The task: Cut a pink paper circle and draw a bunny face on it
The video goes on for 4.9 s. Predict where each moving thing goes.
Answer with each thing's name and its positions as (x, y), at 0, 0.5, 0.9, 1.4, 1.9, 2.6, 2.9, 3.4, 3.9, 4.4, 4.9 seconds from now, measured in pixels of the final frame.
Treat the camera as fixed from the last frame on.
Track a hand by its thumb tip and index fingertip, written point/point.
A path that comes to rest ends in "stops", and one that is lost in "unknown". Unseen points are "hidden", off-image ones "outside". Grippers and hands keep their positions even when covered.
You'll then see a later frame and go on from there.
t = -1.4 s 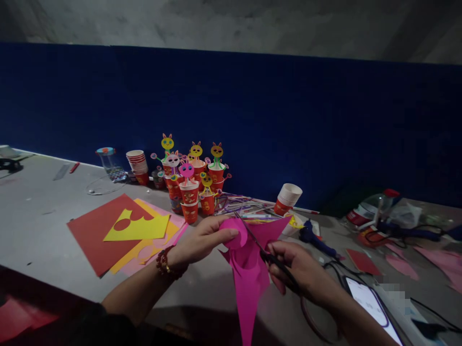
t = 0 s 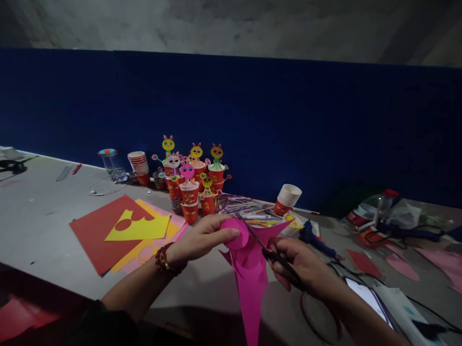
large bright pink paper sheet: (251, 272) (252, 273) (252, 273) (253, 274) (251, 274) (218, 285) (214, 299) (182, 273) (166, 253) stops
small pink paper circle: (235, 234) (235, 233) (235, 233) (234, 232) (231, 231) (188, 235) (178, 248) (146, 239) (217, 274) (205, 264) (236, 274)
black-handled scissors: (267, 253) (267, 253) (268, 252) (267, 252) (265, 250) (227, 263) (225, 279) (248, 277) (258, 282) (269, 279) (266, 269)
left hand: (241, 231)/(238, 238) (241, 230)/(237, 239) (241, 231)/(240, 237) (240, 228)/(238, 236) (236, 228)/(235, 235) (191, 232)/(198, 230) (181, 243)/(185, 240) (154, 235)/(153, 237) (222, 269)/(223, 275) (209, 260)/(206, 268) (238, 269)/(231, 274)
right hand: (267, 262)/(277, 266) (261, 266)/(272, 263) (268, 261)/(272, 265) (262, 260)/(271, 260) (264, 258)/(268, 258) (229, 275)/(225, 278) (223, 283)/(222, 295) (244, 287)/(246, 295) (257, 293)/(264, 295) (272, 291)/(271, 291) (264, 260)/(259, 259)

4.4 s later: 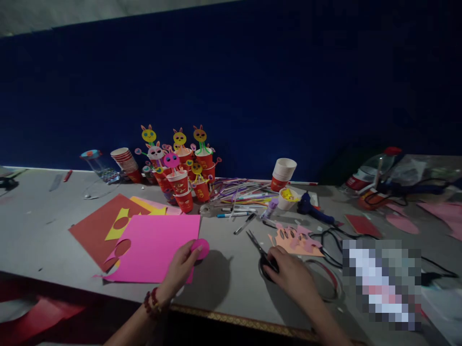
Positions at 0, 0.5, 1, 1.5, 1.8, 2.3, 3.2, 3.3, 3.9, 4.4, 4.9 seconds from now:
small pink paper circle: (200, 249) (232, 253) (233, 252) (235, 248) (228, 238) (224, 238) (233, 256) (227, 253) stops
left hand: (204, 245)/(203, 252) (234, 249)/(228, 254) (231, 252)/(235, 247) (233, 247)/(241, 241) (224, 241)/(231, 228) (222, 237)/(225, 228) (231, 262)/(234, 249) (227, 259)/(231, 247) (226, 248)/(232, 240) (224, 246)/(229, 244) (225, 246)/(229, 246)
right hand: (270, 264)/(269, 263) (260, 237)/(256, 236) (258, 236)/(256, 238) (278, 282)/(288, 294) (242, 254)/(238, 252) (243, 289)/(237, 278) (247, 265)/(245, 268) (245, 263)/(243, 268) (299, 231)/(291, 228) (283, 225)/(278, 226) (281, 223)/(277, 224)

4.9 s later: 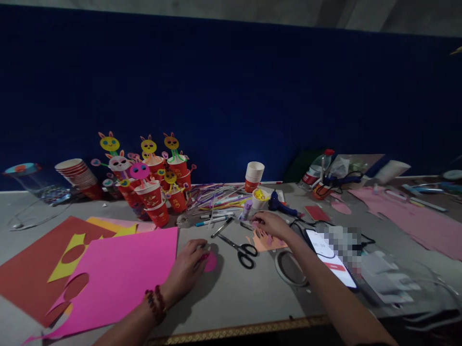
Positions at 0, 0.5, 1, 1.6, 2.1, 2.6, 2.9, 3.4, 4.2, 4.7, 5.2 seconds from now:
white marker with blue end: (213, 221) (213, 221) (213, 221) (213, 221) (220, 241) (249, 247) (272, 251) (233, 266) (221, 263) (232, 256) (222, 256)
blue marker cap: (200, 224) (200, 224) (200, 224) (200, 224) (202, 250) (205, 298) (195, 250) (196, 244) (198, 237) stops
left hand: (206, 256)/(210, 255) (199, 251)/(205, 249) (202, 255)/(207, 253) (198, 252)/(205, 248) (202, 254)/(206, 252) (202, 292)/(200, 317) (193, 256)/(195, 256) (196, 252)/(201, 242) (189, 267)/(203, 254) (191, 278)/(203, 268) (199, 291)/(208, 275)
right hand: (257, 223)/(254, 224) (256, 223)/(257, 224) (256, 234)/(255, 237) (214, 222)/(212, 222) (212, 239)/(214, 243) unknown

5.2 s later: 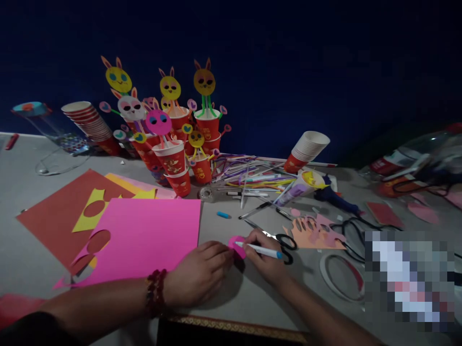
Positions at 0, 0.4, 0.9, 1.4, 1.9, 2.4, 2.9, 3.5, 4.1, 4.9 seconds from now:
white marker with blue end: (260, 250) (264, 246) (269, 241) (272, 236) (281, 243) (286, 236) (272, 238) (268, 241) (260, 247) (259, 247)
left hand: (226, 279)/(237, 263) (229, 292)/(239, 261) (229, 294)/(239, 262) (226, 248)/(225, 244) (240, 240)/(231, 244) unknown
right hand: (245, 242)/(249, 251) (249, 238)/(251, 245) (254, 232)/(251, 231) (261, 226)/(260, 235) (270, 232)/(267, 240) (278, 225)/(271, 233) (258, 233)/(254, 229) (255, 238)/(256, 240) (248, 242)/(250, 250) (246, 242)/(247, 251)

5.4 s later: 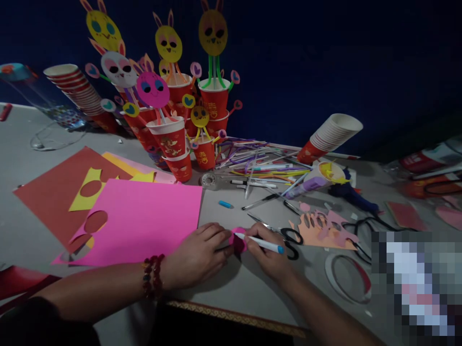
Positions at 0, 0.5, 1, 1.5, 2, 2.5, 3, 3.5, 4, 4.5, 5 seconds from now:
white marker with blue end: (261, 242) (260, 244) (262, 244) (265, 243) (264, 240) (262, 241) (276, 240) (274, 246) stops
right hand: (247, 236)/(248, 244) (247, 238)/(249, 247) (249, 238)/(252, 247) (251, 236)/(253, 246) (250, 233)/(253, 243) (248, 234)/(249, 243) (260, 233)/(262, 244) (259, 237)/(259, 246) (257, 236)/(258, 245) (256, 237)/(257, 246) (257, 240)/(260, 250)

